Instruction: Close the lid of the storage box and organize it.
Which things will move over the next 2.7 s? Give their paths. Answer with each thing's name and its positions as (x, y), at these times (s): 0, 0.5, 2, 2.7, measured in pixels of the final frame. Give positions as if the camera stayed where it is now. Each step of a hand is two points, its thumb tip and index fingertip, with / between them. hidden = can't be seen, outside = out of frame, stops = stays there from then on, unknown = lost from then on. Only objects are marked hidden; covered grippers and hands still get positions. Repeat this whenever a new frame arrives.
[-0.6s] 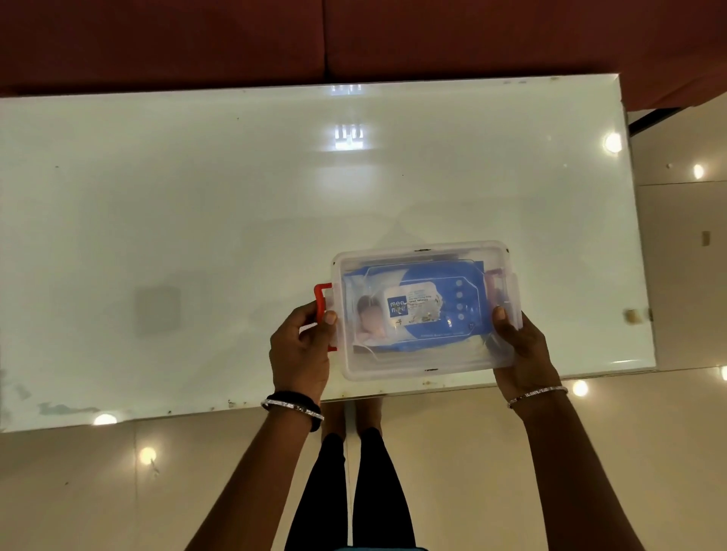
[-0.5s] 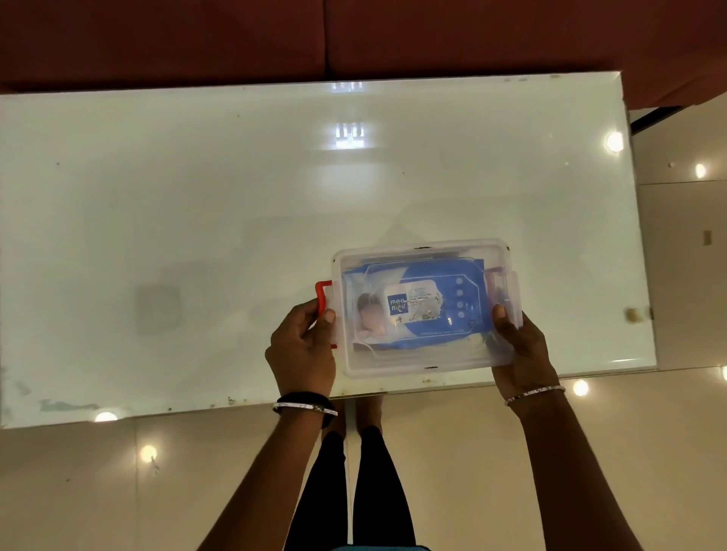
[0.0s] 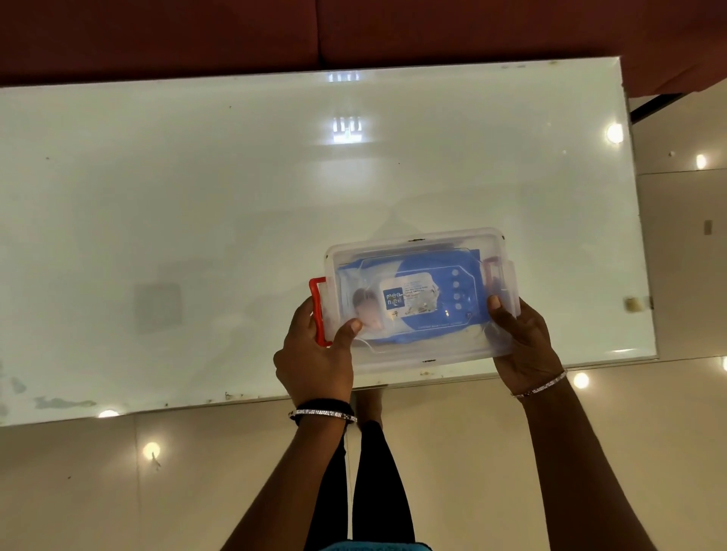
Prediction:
clear plastic storage box with red latches: (407, 302) (418, 299) (338, 198) (335, 190)
translucent plastic lid: (420, 299) (420, 299) (339, 195) (335, 186)
left hand: (357, 313)/(314, 294) (349, 313)/(316, 290) (258, 207)/(231, 191) (295, 172)/(255, 133)
right hand: (491, 301)/(480, 285) (489, 300)/(498, 272) (425, 196)/(442, 172) (364, 172)/(382, 122)

